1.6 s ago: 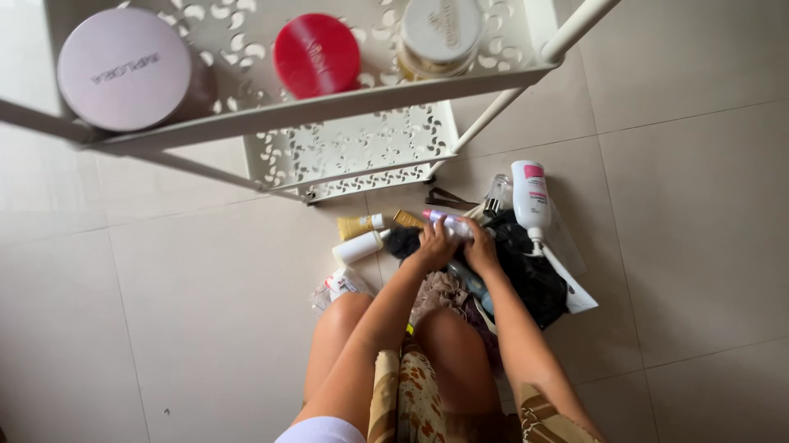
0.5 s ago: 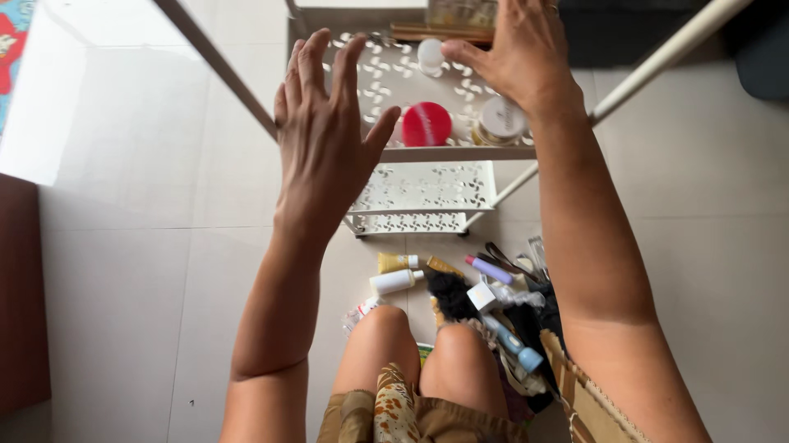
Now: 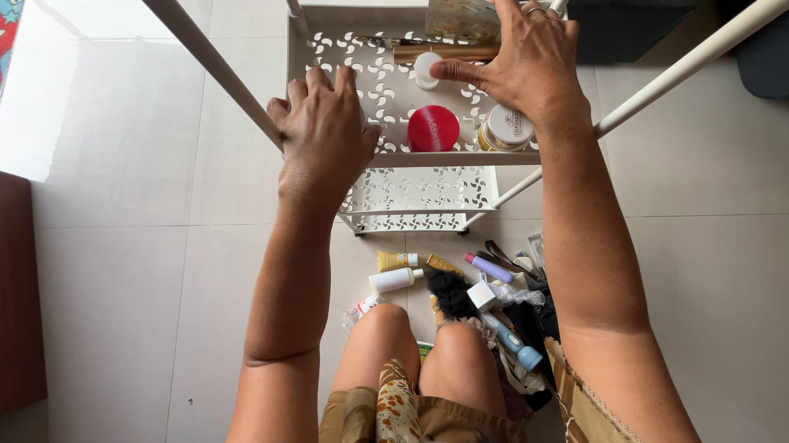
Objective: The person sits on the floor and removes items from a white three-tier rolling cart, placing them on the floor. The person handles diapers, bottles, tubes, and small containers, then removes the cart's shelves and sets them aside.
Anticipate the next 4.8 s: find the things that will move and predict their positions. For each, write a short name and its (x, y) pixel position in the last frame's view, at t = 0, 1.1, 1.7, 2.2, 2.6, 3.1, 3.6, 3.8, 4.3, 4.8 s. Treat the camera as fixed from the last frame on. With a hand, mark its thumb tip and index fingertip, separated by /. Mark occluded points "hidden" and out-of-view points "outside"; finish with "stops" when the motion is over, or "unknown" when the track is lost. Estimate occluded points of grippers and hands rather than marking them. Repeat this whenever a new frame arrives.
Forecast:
round pale pink compact: hidden hidden (439, 275) (482, 330) (498, 351) (459, 327) stops
red round jar: (433, 129) (433, 129) (433, 129) (433, 129) (433, 129) (433, 129) (433, 129) (433, 129) (433, 179) (433, 246)
gold jar with white lid: (507, 128) (507, 128) (507, 128) (507, 128) (507, 128) (507, 128) (507, 128) (507, 128) (500, 135) (588, 279)
small white bottle: (427, 69) (427, 69) (427, 69) (427, 69) (427, 69) (427, 69) (427, 69) (427, 69) (436, 139) (444, 197)
bunch of flat box, gold tube and pencil: (456, 34) (420, 37) (501, 159) (529, 330) (518, 341) (510, 337) stops
red razor: hidden (499, 134) (499, 134) (499, 134) (499, 134) (499, 134) (499, 134) (499, 134) (494, 118) (581, 257)
black razor: hidden hidden (561, 101) (561, 101) (561, 101) (561, 101) (561, 101) (561, 101) (494, 114) hidden
left hand: (378, 136)/(338, 82) (384, 137)/(368, 80) (445, 285)/(457, 233) (483, 328)/(474, 312) (518, 350)/(500, 319) (492, 327)/(493, 322) (461, 167)/(438, 53) (450, 154)/(436, 55) (455, 108)/(436, 87) (432, 253)/(432, 227)
right hand: (432, 95)/outside (442, 84)/(459, 48) (499, 195)/(512, 150) (522, 353)/(533, 350) (506, 368)/(530, 348) (555, 301)/(560, 295) (473, 160)/(519, 69) (483, 156)/(520, 69) (499, 138)/(509, 96) (543, 261)/(582, 221)

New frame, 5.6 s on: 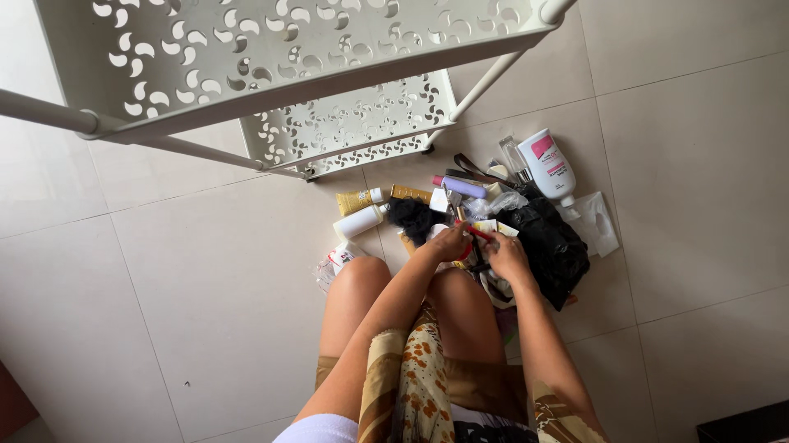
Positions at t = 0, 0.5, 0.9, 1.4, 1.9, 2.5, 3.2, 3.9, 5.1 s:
red round jar: (464, 250) (483, 221) (483, 224) (431, 207) stops
red razor: (478, 233) hidden hidden hidden hidden hidden hidden hidden (431, 196)
bunch of combs with orange hair tie: hidden hidden hidden hidden outside outside (267, 33) (226, 37) (476, 241)
bunch of dark hair clips: hidden hidden hidden hidden outside (154, 57) (200, 83) hidden (459, 255)
left hand: (479, 236)/(473, 219) (471, 246)/(481, 223) (480, 224)/(482, 214) (398, 209)/(399, 128) unknown
right hand: (482, 241)/(484, 228) (494, 245)/(498, 236) (485, 220)/(485, 208) (457, 174)/(444, 169) (157, 66)/outside (317, 90)/outside (300, 81)/outside (321, 146)/outside (479, 270)/(486, 242)

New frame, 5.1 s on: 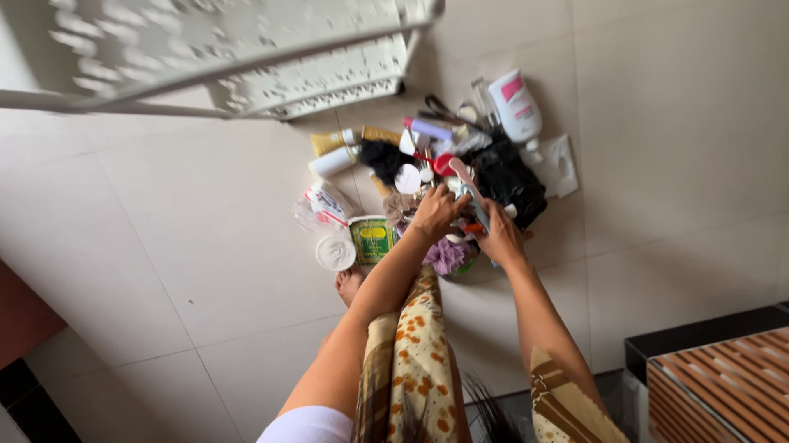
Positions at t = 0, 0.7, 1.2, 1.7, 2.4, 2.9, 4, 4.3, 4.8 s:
bunch of combs with orange hair tie: (472, 197) (489, 183) (480, 181) (472, 180) stops
bunch of dark hair clips: (454, 215) (462, 193) (416, 199) stops
large orange tube: hidden hidden hidden hidden hidden hidden (426, 202) (423, 168) (454, 155)
red and black box: hidden hidden hidden hidden hidden hidden (479, 222) (483, 195) (495, 184)
small clear packet with lilac card: hidden hidden hidden hidden hidden hidden (422, 226) (438, 199) (451, 194)
left hand: (460, 232)/(470, 194) (450, 220)/(459, 189) (377, 196)/(374, 149) unknown
right hand: (474, 230)/(484, 200) (488, 201)/(484, 180) (431, 162)/(419, 142) unknown

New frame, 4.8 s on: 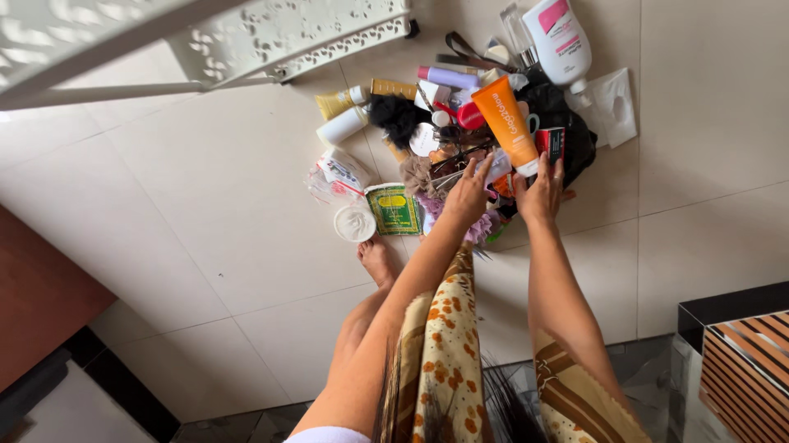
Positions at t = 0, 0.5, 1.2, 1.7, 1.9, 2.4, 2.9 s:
large orange tube: (507, 123) (422, 198) stops
red and black box: (550, 148) (524, 205) stops
small clear packet with lilac card: (497, 165) (487, 208) (451, 370) (451, 370) (451, 370) (451, 370) hidden
left hand: (485, 191)/(488, 149) (429, 216)/(419, 183) unknown
right hand: (516, 177)/(545, 152) (445, 213)/(440, 187) unknown

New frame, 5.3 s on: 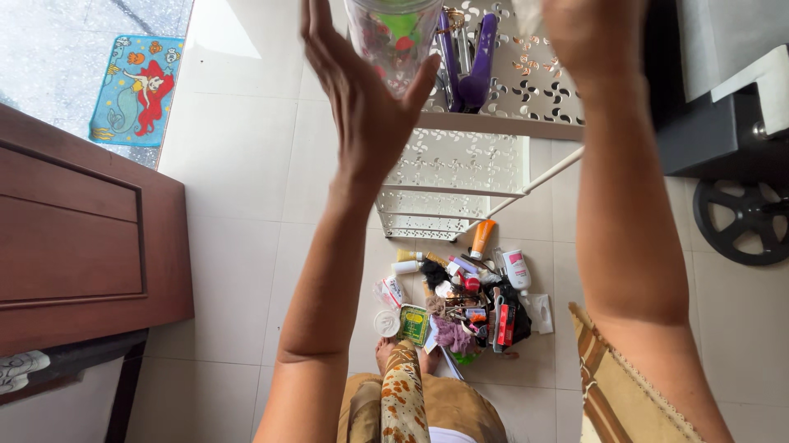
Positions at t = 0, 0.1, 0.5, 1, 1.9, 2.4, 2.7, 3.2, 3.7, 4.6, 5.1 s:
small clear plastic bag: hidden (556, 20) (514, 120) (458, 167) (463, 171) (473, 167) (473, 178) (469, 184) stops
gold bangle: (454, 17) (454, 17) (454, 17) (460, 65) (470, 146) (475, 166) (468, 180) (471, 189) (472, 194) (474, 188) (472, 185)
purple stapler: (469, 64) (469, 64) (469, 64) (469, 64) (469, 64) (469, 64) (460, 63) (539, 75) (573, 82) stops
left hand: (436, 55)/outside (436, 70)/(355, 29) (489, 121)/(478, 71) (429, 148)/(435, 128) (448, 160)/(442, 143) (449, 160)/(435, 165) (451, 164)/(437, 169) (452, 169)/(440, 171) (455, 178)/(441, 182) (456, 171)/(441, 175) (453, 168)/(440, 172)

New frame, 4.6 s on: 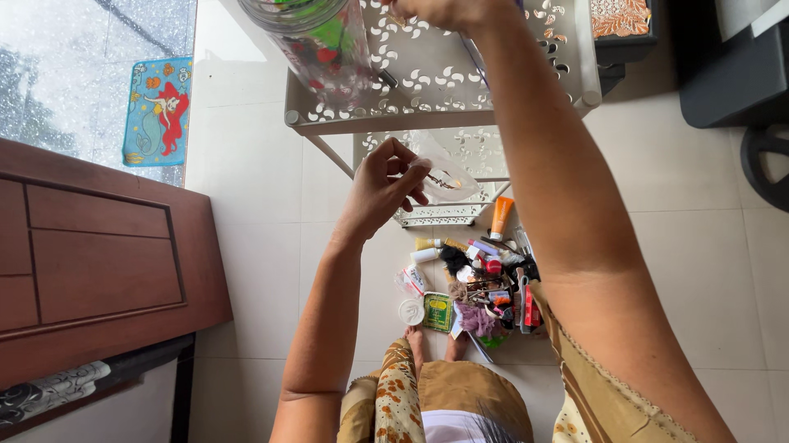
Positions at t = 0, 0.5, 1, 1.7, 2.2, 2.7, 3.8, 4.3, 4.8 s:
small clear plastic bag: (446, 175) (445, 172) (464, 171) (461, 178) (461, 180) (454, 171) (444, 175) (445, 173) (437, 173)
gold bangle: (444, 181) (442, 176) (459, 173) (451, 178) (444, 178) (437, 171) stops
gold chain: (457, 102) (457, 102) (457, 102) (457, 102) (462, 101) (432, 120) hidden hidden hidden
left hand: (428, 162)/(415, 168) (425, 159)/(414, 164) (436, 155)/(431, 161) (432, 164)/(429, 171) (428, 165)/(425, 171) (421, 155)/(418, 165) (410, 158)/(406, 168) stops

